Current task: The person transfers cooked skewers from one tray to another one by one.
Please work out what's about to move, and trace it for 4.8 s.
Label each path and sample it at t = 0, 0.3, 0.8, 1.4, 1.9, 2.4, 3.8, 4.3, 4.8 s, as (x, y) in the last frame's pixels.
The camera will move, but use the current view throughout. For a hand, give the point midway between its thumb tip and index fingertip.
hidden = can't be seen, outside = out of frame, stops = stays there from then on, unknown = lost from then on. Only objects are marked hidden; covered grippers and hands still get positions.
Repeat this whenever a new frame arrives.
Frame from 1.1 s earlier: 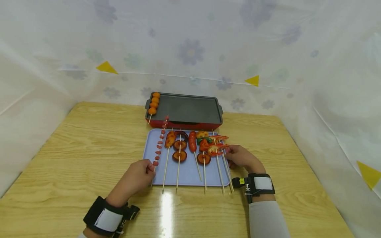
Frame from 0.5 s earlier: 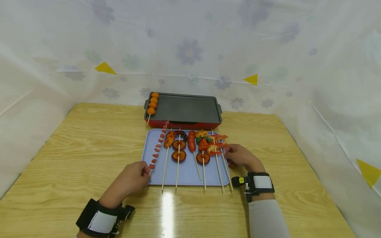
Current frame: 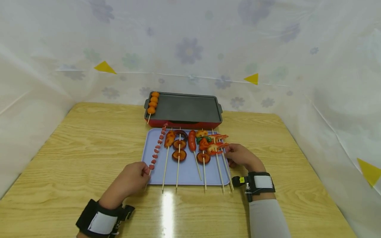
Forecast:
left hand: (150, 177) (150, 177) (152, 178) (154, 178) (155, 176) (158, 155) (142, 125) (148, 112) (150, 116)

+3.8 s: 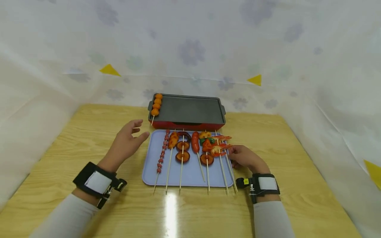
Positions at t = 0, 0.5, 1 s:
left hand: (146, 126) (152, 113) (154, 117)

